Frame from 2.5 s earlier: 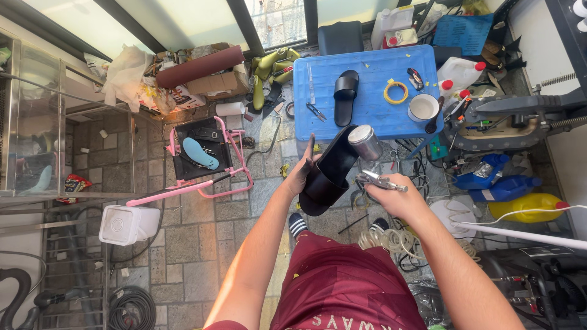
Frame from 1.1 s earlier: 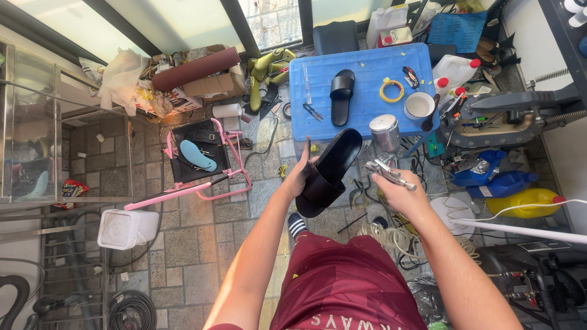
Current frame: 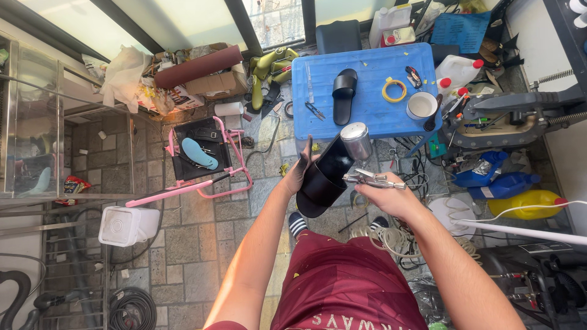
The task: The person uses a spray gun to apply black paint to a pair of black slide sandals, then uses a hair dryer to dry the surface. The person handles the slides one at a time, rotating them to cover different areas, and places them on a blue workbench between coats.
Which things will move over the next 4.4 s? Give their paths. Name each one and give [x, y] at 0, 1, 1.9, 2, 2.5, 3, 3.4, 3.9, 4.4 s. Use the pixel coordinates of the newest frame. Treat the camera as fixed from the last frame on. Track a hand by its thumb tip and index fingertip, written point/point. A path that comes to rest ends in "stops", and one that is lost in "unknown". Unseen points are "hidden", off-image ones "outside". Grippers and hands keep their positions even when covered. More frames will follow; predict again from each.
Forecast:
black slide sandal: [326, 176] [383, 187] [407, 190] [403, 189] [401, 186] [401, 187] [398, 188] [390, 185] [392, 178]
metal spray gun: [365, 173] [543, 265] [502, 231] [501, 226] [496, 210] [495, 205] [527, 209] outside outside
left hand: [300, 153]/[307, 137] [362, 173]/[376, 153] [397, 197]/[409, 144] [395, 195]/[406, 141] [391, 191]/[402, 139] [393, 193]/[403, 139] [387, 191]/[401, 143] [385, 162]/[391, 152] [389, 152]/[391, 145]
right hand: [358, 187]/[366, 197] [500, 262]/[495, 255] [459, 236]/[465, 231] [456, 227]/[461, 222] [453, 216]/[452, 217] [451, 211]/[450, 213] [475, 211]/[478, 209] [577, 316]/[583, 315] outside

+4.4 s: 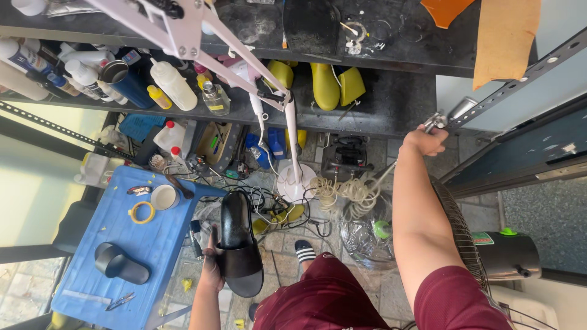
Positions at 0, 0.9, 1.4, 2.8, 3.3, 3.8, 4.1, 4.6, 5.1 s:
black slide sandal: [239, 244] [246, 249] [240, 256] [232, 247] [247, 233] [226, 270] [211, 301] outside outside
metal spray gun: [442, 119] [478, 134] [471, 128] [443, 131] [473, 124] hidden hidden hidden hidden
pink and white hair dryer: [243, 78] [243, 78] [243, 78] [243, 78] [243, 78] [256, 60] [229, 138] outside outside
left hand: [204, 253]/[215, 225] [210, 261]/[222, 231] [201, 267]/[218, 239] [186, 251]/[212, 231] [207, 249]/[223, 220] [186, 311]/[193, 266] outside/[178, 300] outside/[171, 327] outside
right hand: [425, 132]/[434, 129] [447, 137]/[461, 149] [438, 140]/[455, 147] [398, 146]/[403, 147] [330, 142]/[338, 134] [289, 70]/[294, 45] [293, 124]/[292, 101] [250, 246]/[258, 226] [221, 306]/[212, 291]

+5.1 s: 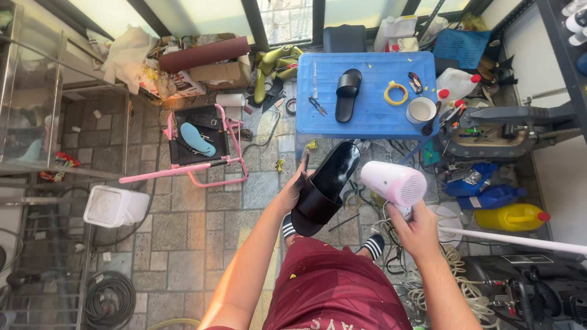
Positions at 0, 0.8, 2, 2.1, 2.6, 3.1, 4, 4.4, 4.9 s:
pink and white hair dryer: [393, 184] [369, 184] [386, 172] [384, 172] [389, 165] [391, 162] [386, 167] [398, 164] [387, 165]
left hand: [301, 172]/[307, 152] [296, 173]/[307, 152] [305, 174]/[308, 154] [305, 174]/[309, 154] [306, 175]/[310, 156] [307, 176]/[312, 156] [305, 176]/[326, 162] stops
right hand: [390, 205]/[399, 192] [377, 201]/[379, 184] [381, 189]/[386, 177] [381, 187]/[385, 176] [383, 184]/[385, 175] [382, 182]/[384, 174] [381, 187]/[383, 178] [386, 186]/[389, 178] [376, 184]/[381, 174]

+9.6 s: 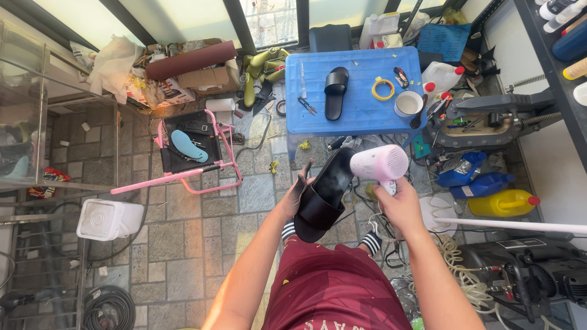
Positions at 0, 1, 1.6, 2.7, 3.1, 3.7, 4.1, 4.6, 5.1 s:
black slide sandal: [326, 194] [325, 195] [327, 191] [329, 192] [329, 193] [330, 189] [329, 188] [330, 190] [330, 163]
pink and white hair dryer: [379, 164] [360, 176] [369, 180] [379, 167] [378, 162] [362, 181] [366, 174] [385, 160] [423, 185]
left hand: [298, 175]/[310, 161] [289, 170]/[310, 161] [296, 171]/[309, 158] [298, 172]/[312, 156] [299, 174]/[312, 159] [300, 172]/[313, 156] [297, 170]/[312, 155] [296, 170]/[314, 156] [321, 181]/[297, 148]
right hand: [375, 187]/[377, 180] [363, 195]/[364, 184] [373, 202]/[375, 188] [379, 187]/[384, 177] [378, 185]/[381, 174] [372, 202]/[371, 185] [371, 198]/[372, 183] [378, 181]/[385, 169] [385, 195]/[389, 188]

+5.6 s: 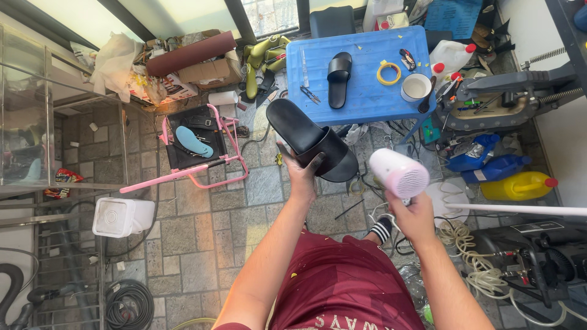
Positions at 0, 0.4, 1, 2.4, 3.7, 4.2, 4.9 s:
black slide sandal: [312, 141] [315, 143] [328, 178] [328, 179] [371, 155] [379, 164] [401, 143]
pink and white hair dryer: [399, 174] [389, 177] [358, 161] [376, 141] outside outside outside
left hand: [321, 157]/[280, 141] [324, 160]/[283, 141] [329, 200]/[303, 142] [283, 169]/[306, 148] [339, 164]/[341, 135] [345, 182]/[337, 156] [363, 158]/[364, 131]
right hand: [388, 193]/[389, 187] [384, 198]/[383, 190] [368, 181]/[367, 171] [382, 169]/[381, 159] [567, 196]/outside unknown

